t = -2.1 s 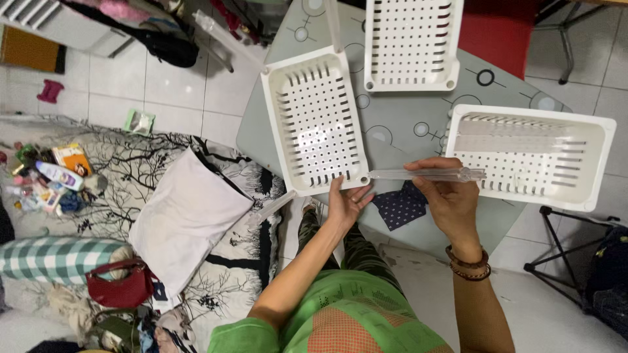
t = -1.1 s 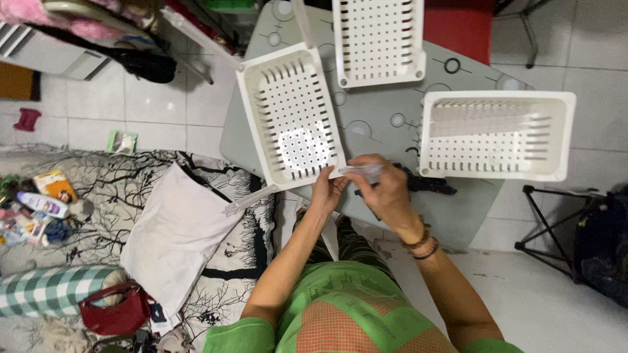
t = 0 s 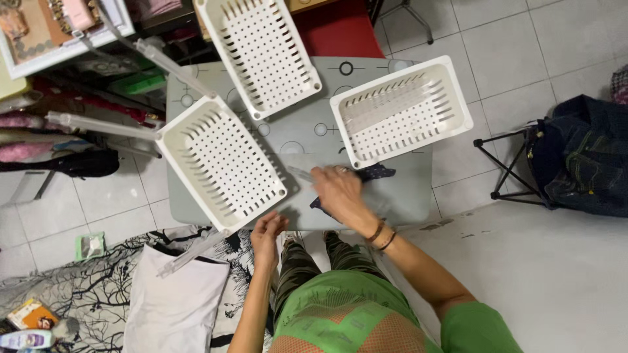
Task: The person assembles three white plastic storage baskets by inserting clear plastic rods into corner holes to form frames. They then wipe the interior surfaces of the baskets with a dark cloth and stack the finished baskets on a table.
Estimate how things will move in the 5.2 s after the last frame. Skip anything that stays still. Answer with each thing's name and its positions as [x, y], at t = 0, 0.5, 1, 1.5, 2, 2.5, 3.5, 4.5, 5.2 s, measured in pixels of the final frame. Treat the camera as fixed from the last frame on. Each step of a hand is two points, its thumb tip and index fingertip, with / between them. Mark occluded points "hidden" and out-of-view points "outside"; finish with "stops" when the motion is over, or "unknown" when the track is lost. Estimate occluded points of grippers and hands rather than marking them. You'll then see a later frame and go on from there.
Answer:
white perforated plastic basket: [222, 165] [219, 166] [221, 169] [214, 168] [201, 178] [209, 199] [207, 205] [240, 226] [241, 220]
long clear plastic rod: [314, 178] [407, 123] hidden hidden hidden hidden hidden hidden hidden
short clear plastic rod: hidden hidden hidden hidden [344, 121] [220, 224] [177, 220] [237, 214] [234, 215]
left hand: [275, 219]/[277, 212] [277, 217]/[268, 207] [269, 218]/[258, 204] [270, 207]/[268, 197] [227, 213]/[216, 207] [168, 218]/[173, 214] [148, 214]/[135, 190] [209, 192]/[220, 199] [208, 197]/[214, 206]
right hand: [320, 184]/[318, 172] [384, 129]/[372, 123] [378, 128]/[372, 128] [347, 121]/[343, 116] [359, 107]/[354, 108] [220, 228]/[232, 219] [176, 227]/[181, 213] [236, 222]/[242, 212] [222, 222]/[234, 205]

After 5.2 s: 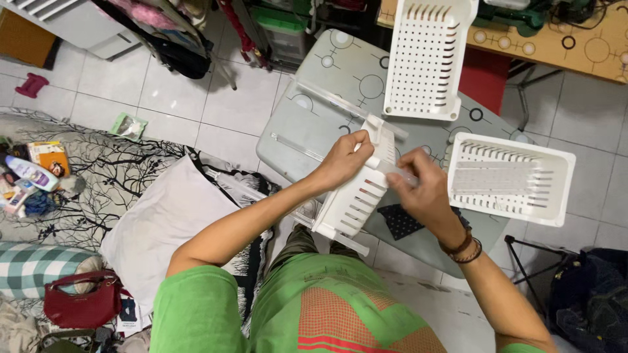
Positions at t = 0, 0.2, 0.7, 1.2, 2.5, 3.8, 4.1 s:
white perforated plastic basket: [361, 181] [355, 184] [346, 180] [326, 174] [375, 191] [327, 144] [327, 138]
short clear plastic rod: [397, 173] [391, 175] [394, 166] [369, 153] [397, 205] hidden hidden
left hand: [370, 146]/[366, 156] [370, 148]/[369, 161] [362, 133]/[361, 141] [340, 117]/[336, 125] [382, 194]/[373, 199] [378, 177]/[387, 165] [385, 162]/[391, 148]
right hand: [386, 172]/[400, 165] [380, 176]/[401, 180] [437, 146]/[405, 158] [394, 164]/[382, 154] [390, 203]/[395, 202] [488, 190]/[483, 188] [482, 187]/[477, 182]

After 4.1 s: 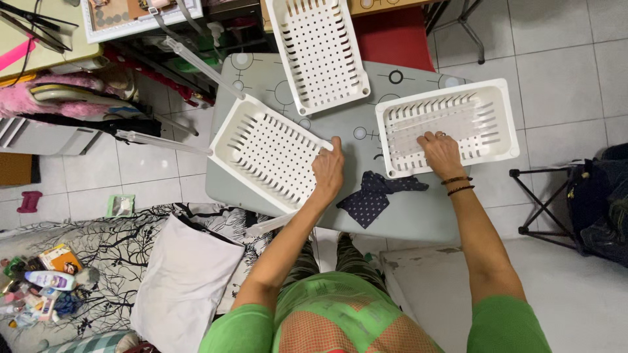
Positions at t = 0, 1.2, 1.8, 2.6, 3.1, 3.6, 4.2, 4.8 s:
white perforated plastic basket: [272, 155] [277, 158] [290, 155] [285, 164] [288, 165] [290, 167] [277, 168] [279, 167]
long clear plastic rod: hidden [381, 114] [387, 136] [376, 154] [363, 159] [390, 152] [385, 166] [368, 172]
left hand: [332, 158]/[332, 145] [258, 233]/[260, 231] [342, 163]/[343, 136] [342, 166]/[353, 154] [343, 168]/[355, 156] [337, 156]/[351, 147] [337, 201]/[333, 189] [336, 202]/[330, 184]
right hand: [433, 149]/[426, 146] [373, 119]/[384, 108] [382, 140]/[393, 133] [371, 154]/[384, 142] [357, 160]/[370, 151] [381, 151]/[383, 140] [382, 162]/[380, 152] [367, 171]/[358, 157]

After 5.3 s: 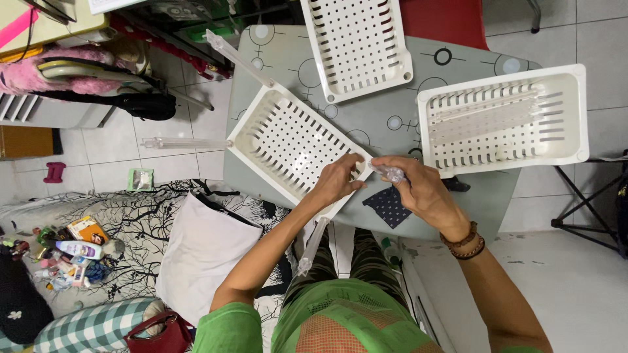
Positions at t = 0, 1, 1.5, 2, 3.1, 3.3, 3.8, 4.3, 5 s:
white perforated plastic basket: [299, 150] [297, 147] [304, 149] [303, 149] [322, 139] [326, 139] [329, 137] [329, 143] [319, 152]
white perforated plastic basket: [502, 121] [502, 121] [502, 121] [502, 121] [506, 113] [501, 111] [502, 126] [488, 143] [488, 143]
long clear plastic rod: [388, 172] [391, 170] [409, 176] [401, 171] [405, 116] stops
bunch of clear plastic rods: [485, 117] [485, 117] [485, 117] [485, 117] [485, 117] [485, 117] [485, 117] [485, 117] [467, 141]
left hand: [364, 186]/[361, 161] [376, 176]/[389, 151] [415, 177]/[401, 174] [405, 174]/[405, 164] [343, 187]/[340, 178] [351, 185]/[347, 177] [352, 179]/[352, 171] [340, 182]/[349, 168] [412, 236]/[420, 230]
right hand: [390, 175]/[388, 160] [375, 166]/[383, 178] [387, 164]/[393, 173] [377, 159]/[389, 167] [494, 143]/[494, 141] [484, 148]/[480, 143] [477, 154]/[471, 154] [465, 145]/[465, 121] [451, 144]/[442, 117]

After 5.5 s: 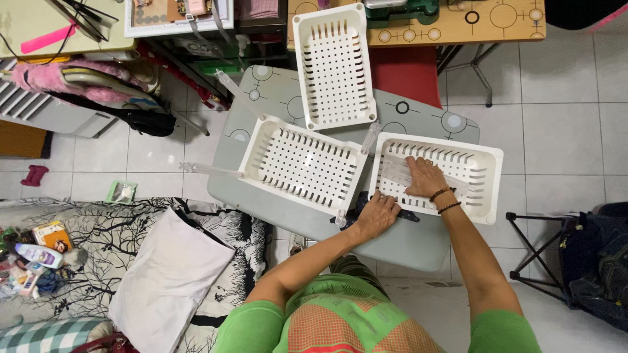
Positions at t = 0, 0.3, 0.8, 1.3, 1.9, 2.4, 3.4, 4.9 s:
white perforated plastic basket: [334, 67] [334, 67] [334, 67] [334, 67] [334, 67] [344, 69] [348, 69] [327, 55]
white perforated plastic basket: [436, 177] [432, 183] [426, 200] [437, 196] [434, 189] stops
bunch of clear plastic rods: [427, 175] [424, 184] [428, 142] [354, 63] [414, 61] [396, 174] [450, 179] [516, 249]
left hand: [388, 214]/[392, 203] [386, 217]/[387, 211] [384, 226]/[384, 222] [395, 229]/[393, 227] [301, 194]/[311, 187] [322, 106]/[313, 99] [293, 107]/[294, 103] [271, 89]/[272, 74]
right hand: [410, 191]/[410, 163] [413, 185]/[406, 172] [420, 146]/[420, 117] [349, 72]/[355, 52] [418, 92]/[426, 73] [397, 194]/[388, 181] [409, 188]/[403, 170] [408, 176]/[409, 177]

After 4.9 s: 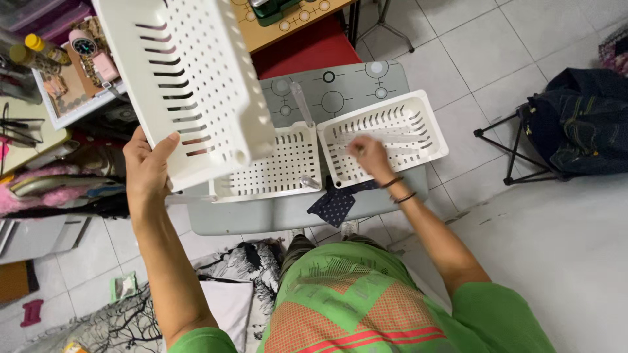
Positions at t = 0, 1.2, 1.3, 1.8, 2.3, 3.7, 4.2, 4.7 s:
white perforated plastic basket: [186, 83] [335, 111] [341, 97] [346, 64] [319, 69] [337, 71] [322, 79] [336, 82]
left hand: [173, 135]/[170, 122] [243, 67]/[242, 49] [218, 41]/[211, 17] [203, 89]/[228, 62] [202, 68]/[227, 63] [231, 109]/[232, 69] [222, 118]/[225, 79] [232, 138]/[216, 79]
right hand: [347, 148]/[349, 149] [422, 73]/[434, 24] [433, 70]/[446, 22] [452, 51]/[467, 12] [440, 30]/[434, 17] [439, 42]/[442, 25] [422, 53]/[420, 37] [427, 61]/[436, 29]

